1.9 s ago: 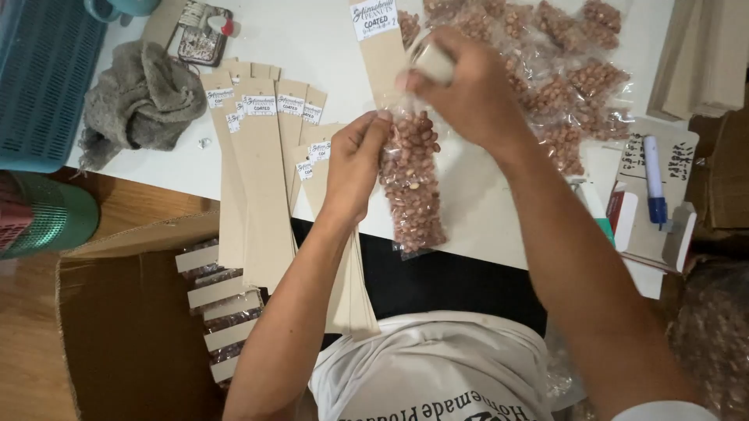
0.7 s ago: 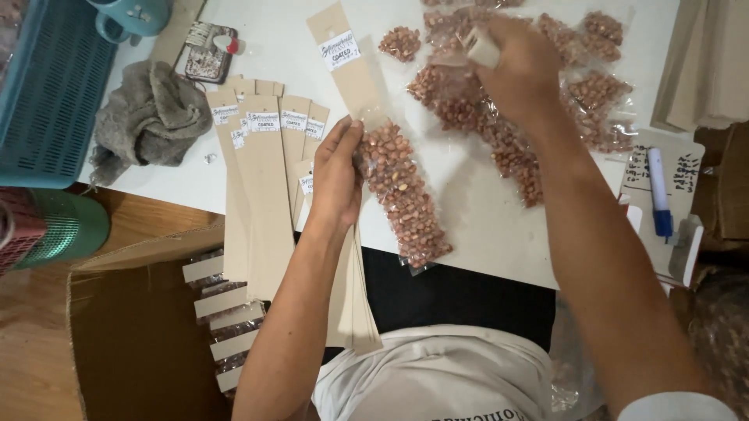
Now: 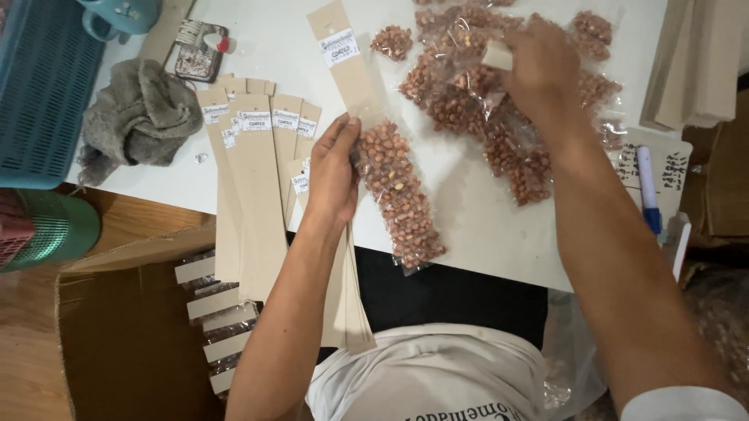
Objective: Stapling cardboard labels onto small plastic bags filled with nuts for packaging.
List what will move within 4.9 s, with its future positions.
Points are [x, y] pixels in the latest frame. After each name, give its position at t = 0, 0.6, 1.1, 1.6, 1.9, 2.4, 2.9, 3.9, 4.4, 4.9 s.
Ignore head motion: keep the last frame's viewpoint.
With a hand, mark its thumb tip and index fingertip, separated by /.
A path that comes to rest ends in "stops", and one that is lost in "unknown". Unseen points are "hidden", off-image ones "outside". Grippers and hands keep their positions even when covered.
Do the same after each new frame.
beige stapler: [497, 55] [425, 67] [446, 87] [515, 58] [417, 57] [419, 63] [474, 275] [414, 207] [462, 197] [469, 190]
labeled cardboard strip with nut bags: [376, 134] [393, 133] [427, 151] [387, 138] [397, 140] [413, 151] [390, 157] [386, 150] [46, 340] [193, 320]
small bag of nuts: hidden [399, 142] [426, 155] [382, 141] hidden hidden hidden hidden hidden hidden
small bag of nuts: hidden hidden hidden [449, 118] [397, 127] [414, 152] [382, 126] [379, 124] hidden hidden
left hand: [358, 121]/[364, 123] [376, 114]/[384, 147] [412, 138]/[421, 128] [366, 112]/[373, 103] [367, 100]/[392, 110] [408, 134]/[410, 110] [364, 108]/[374, 121] [365, 106]/[373, 123] outside [87, 341]/[119, 320]
right hand: [498, 61]/[500, 54] [397, 83]/[410, 74] [457, 48]/[437, 70] [468, 75]/[479, 72] [393, 80]/[402, 53] [427, 8]/[411, 53] [455, 262]/[452, 241] [411, 217]/[420, 197] [449, 181]/[461, 173] [459, 180]/[465, 176]

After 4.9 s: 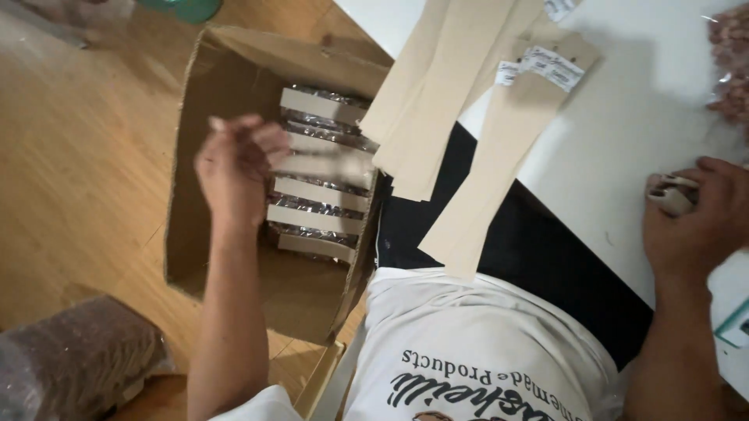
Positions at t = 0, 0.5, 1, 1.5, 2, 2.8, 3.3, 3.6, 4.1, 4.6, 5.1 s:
beige stapler: [672, 195] outside outside outside outside outside outside [695, 47] [746, 43] outside outside
labeled cardboard strip with nut bags: hidden [514, 155] [480, 161] [483, 134] outside outside outside outside outside outside outside
small bag of nuts: hidden hidden [726, 194] [726, 194] [715, 167] [737, 102] [735, 90] [601, 114] hidden hidden hidden
small bag of nuts: hidden hidden hidden hidden hidden hidden hidden hidden [638, 93] [670, 119] [600, 133]
left hand: [227, 127]/[259, 123] [433, 183]/[436, 182] [449, 246]/[425, 189] [439, 219]/[426, 202] [688, 57]/[669, 95] outside/[748, 53] [698, 64]/[675, 32] [604, 79]/[609, 72] [650, 14]/[631, 61] [653, 102]/[645, 111] [628, 71]/[582, 74]
right hand: [666, 177]/[685, 179] outside outside outside [741, 137]/outside outside outside [701, 42]/[722, 23] outside outside [724, 120]/outside

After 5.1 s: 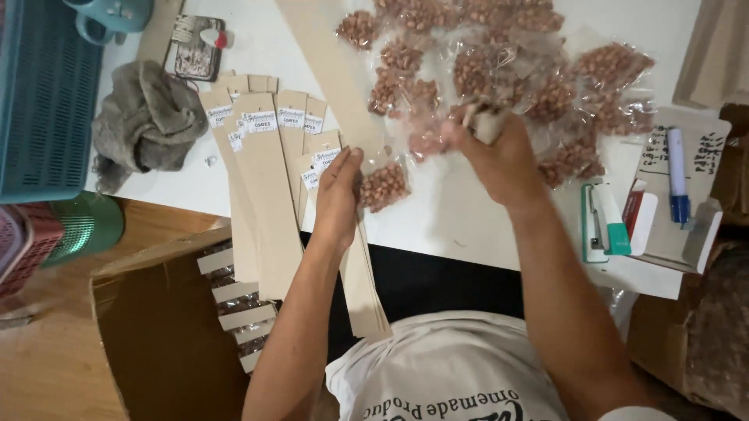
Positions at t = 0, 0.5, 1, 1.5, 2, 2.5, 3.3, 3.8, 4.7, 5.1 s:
beige stapler: [485, 122] [420, 93] [524, 68] [399, 112] [382, 98] [461, 66] [508, 44] [451, 83] [374, 104] [419, 81]
labeled cardboard strip with nut bags: [322, 58] [355, 62] [344, 54] [351, 64] [362, 70] [297, 82] [316, 84] [318, 85] [352, 81] [302, 93]
small bag of nuts: [428, 138] [390, 172] [399, 180] hidden hidden hidden hidden hidden hidden hidden
small bag of nuts: hidden hidden hidden [382, 163] [384, 170] [362, 170] [371, 175] [371, 172] hidden hidden
small bag of nuts: hidden hidden hidden hidden hidden hidden hidden hidden [384, 171] [352, 162]
left hand: [354, 149]/[350, 151] [374, 148]/[378, 181] [377, 150]/[386, 160] [347, 133]/[379, 142] [368, 149]/[367, 176] [332, 152]/[332, 168] [343, 155]/[346, 149] [345, 147]/[342, 140] [363, 159]/[383, 153] [324, 140]/[326, 131]
right hand: [435, 138]/[446, 122] [393, 102]/[402, 114] [491, 67]/[504, 68] [384, 133]/[391, 100] [385, 48]/[387, 55] [441, 88]/[456, 72] [487, 61]/[490, 51] [457, 102]/[460, 82] [371, 51]/[370, 58] [406, 98]/[419, 106]

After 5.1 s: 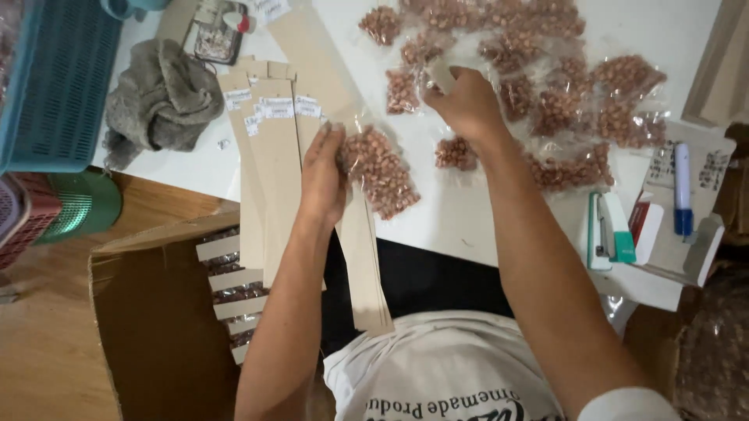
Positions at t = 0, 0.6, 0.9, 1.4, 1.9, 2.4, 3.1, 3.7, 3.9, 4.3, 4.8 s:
beige stapler: [441, 76] [398, 60] [393, 70] [474, 9] [465, 28] [405, 12] [431, 32] [392, 38] outside [337, 33] [403, 10]
labeled cardboard strip with nut bags: [324, 80] [359, 70] [382, 70] [330, 76] [333, 77] [361, 65] [339, 96] [347, 79] [356, 77] [335, 108] [335, 111]
small bag of nuts: [403, 91] [388, 142] [400, 150] [369, 140] [371, 142] hidden hidden hidden hidden hidden hidden
small bag of nuts: [421, 50] [421, 53] [421, 54] [420, 56] [398, 72] [388, 126] [367, 136] hidden hidden hidden hidden
small bag of nuts: hidden hidden hidden hidden hidden hidden [433, 69] [366, 112] [376, 115] [359, 131] hidden
small bag of nuts: [380, 25] [380, 25] [380, 25] [380, 25] [380, 25] [380, 25] [380, 25] [380, 25] [380, 25] [380, 25] [370, 96]
left hand: [343, 128]/[344, 120] [361, 117]/[365, 149] [380, 130]/[367, 165] [338, 116]/[328, 112] [341, 117]/[336, 110] [361, 102]/[360, 138] [335, 113]/[336, 116] [341, 89]/[345, 126] [351, 97]/[362, 121] [336, 113]/[346, 109] [310, 100]/[330, 104]
right hand: [427, 92]/[439, 102] [372, 78]/[384, 68] [398, 6]/[386, 64] [432, 22]/[442, 10] [428, 40]/[433, 46] [372, 18]/[385, 19] [444, 16]/[440, 31] [364, 50]/[379, 59] outside/[360, 15] [351, 26]/[345, 41] [368, 43]/[377, 50]

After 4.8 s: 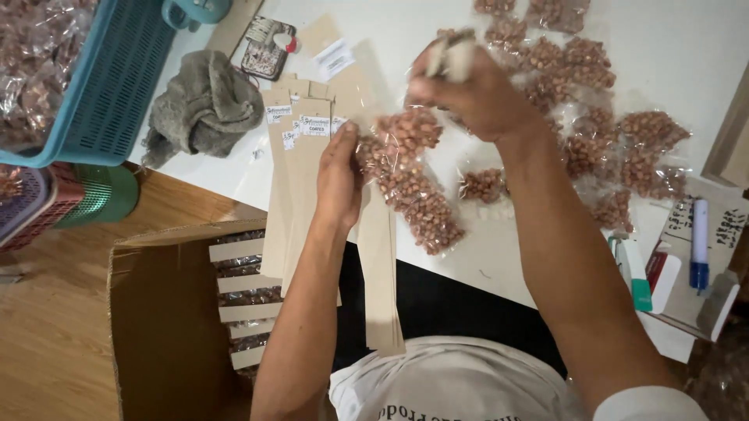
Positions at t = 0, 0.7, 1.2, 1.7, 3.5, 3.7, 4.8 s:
beige stapler: [451, 56] [489, 71] [512, 79] [464, 96] hidden hidden outside
labeled cardboard strip with nut bags: [372, 138] [417, 138] [388, 152] [414, 146] [254, 343] hidden hidden
small bag of nuts: [408, 129] [416, 146] [388, 146] hidden hidden hidden hidden
small bag of nuts: [479, 108] [479, 108] [476, 96] [413, 120] hidden hidden hidden
left hand: [350, 126]/[368, 132] [402, 137]/[389, 167] [368, 129]/[366, 144] [411, 121]/[405, 101] [226, 335]/[252, 331] [245, 317]/[262, 324] [380, 326]/[345, 291]
right hand: [414, 82]/[421, 88] [425, 14]/[408, 76] [477, 94]/[486, 82] [429, 138]/[444, 97] [482, 227]/[441, 204] [515, 222]/[481, 203] [451, 6]/outside

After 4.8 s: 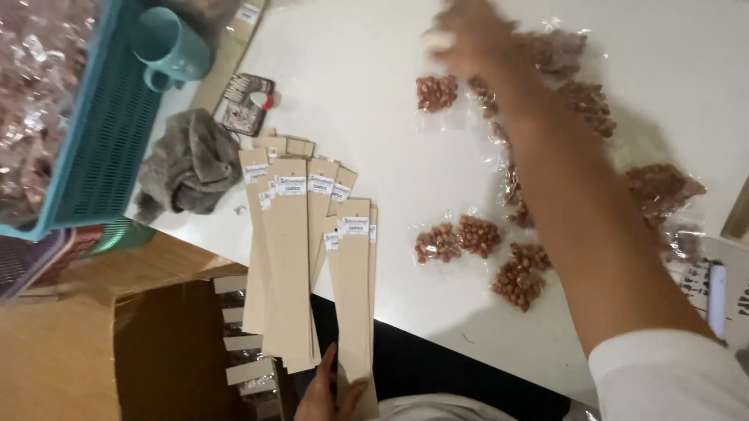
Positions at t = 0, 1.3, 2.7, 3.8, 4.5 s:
beige stapler: [440, 44] [442, 341] [396, 267] [412, 218] [475, 246]
labeled cardboard strip: [353, 298] [304, 206] [377, 205] [359, 201] [346, 180]
small bag of nuts: [438, 243] [383, 318] [376, 302] hidden hidden
small bag of nuts: hidden [477, 263] [477, 263] [386, 278] [391, 283]
left hand: [362, 387]/[330, 346] [343, 301]/[349, 304] [378, 293]/[363, 276] [363, 270]/[367, 292] [367, 263]/[362, 246]
right hand: [430, 60]/[436, 30] [422, 352]/[424, 342] [403, 239]/[371, 196] [378, 232]/[393, 225] [462, 249]/[463, 238]

